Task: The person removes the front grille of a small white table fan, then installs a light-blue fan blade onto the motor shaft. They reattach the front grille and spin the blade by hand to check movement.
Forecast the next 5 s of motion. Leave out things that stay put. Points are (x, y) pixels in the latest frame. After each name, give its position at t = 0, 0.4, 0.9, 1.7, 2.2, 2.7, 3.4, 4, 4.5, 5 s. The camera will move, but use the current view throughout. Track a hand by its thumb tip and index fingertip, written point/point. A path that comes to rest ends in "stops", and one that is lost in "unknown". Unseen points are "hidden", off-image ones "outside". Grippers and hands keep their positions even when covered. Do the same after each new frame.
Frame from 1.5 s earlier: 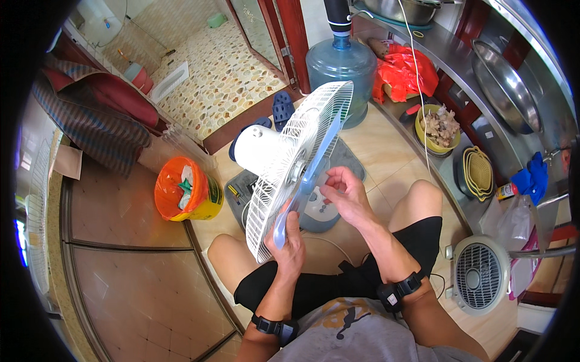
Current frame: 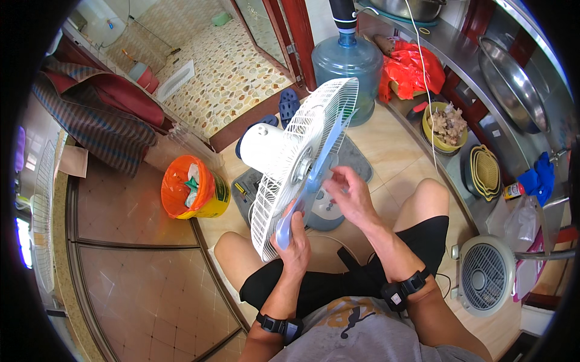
light-blue fan blade: (313, 179) (314, 180) (311, 180) (326, 170) (324, 179) (332, 178) (328, 179) (330, 187) (329, 184) (335, 182)
left hand: (296, 214)/(292, 202) (295, 212)/(291, 201) (293, 212)/(291, 201) (312, 208)/(307, 192) (314, 210)/(304, 192) (323, 214)/(311, 189) (329, 212)/(307, 188) (324, 221)/(307, 197) (322, 217)/(308, 191) (319, 214)/(310, 191)
right hand: (325, 180)/(329, 174) (327, 177)/(328, 178) (324, 184)/(326, 190) (332, 180)/(337, 180) (334, 185)/(336, 178) (340, 176)/(338, 173) (339, 180)/(337, 168) (337, 172)/(337, 177) (336, 177)/(338, 179) (338, 178)/(338, 180)

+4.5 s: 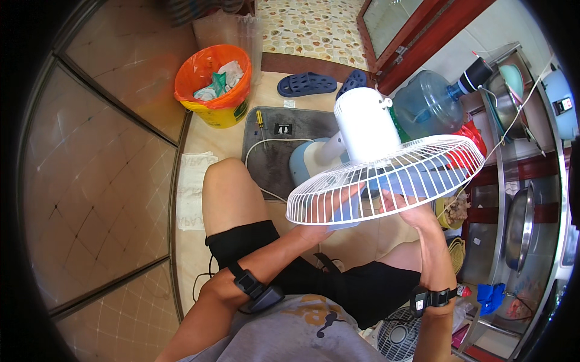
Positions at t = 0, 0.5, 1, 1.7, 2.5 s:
light-blue fan blade: (378, 188) (380, 190) (372, 179) (371, 178) (356, 176)
left hand: (350, 211)/(364, 183) (348, 206)/(361, 182) (344, 198)/(351, 182) (343, 195)/(354, 179) (317, 224)/(314, 210)
right hand: (385, 187)/(382, 188) (381, 187)/(373, 186) (379, 185)/(376, 194) (377, 185)/(373, 194) (385, 206)/(378, 205)

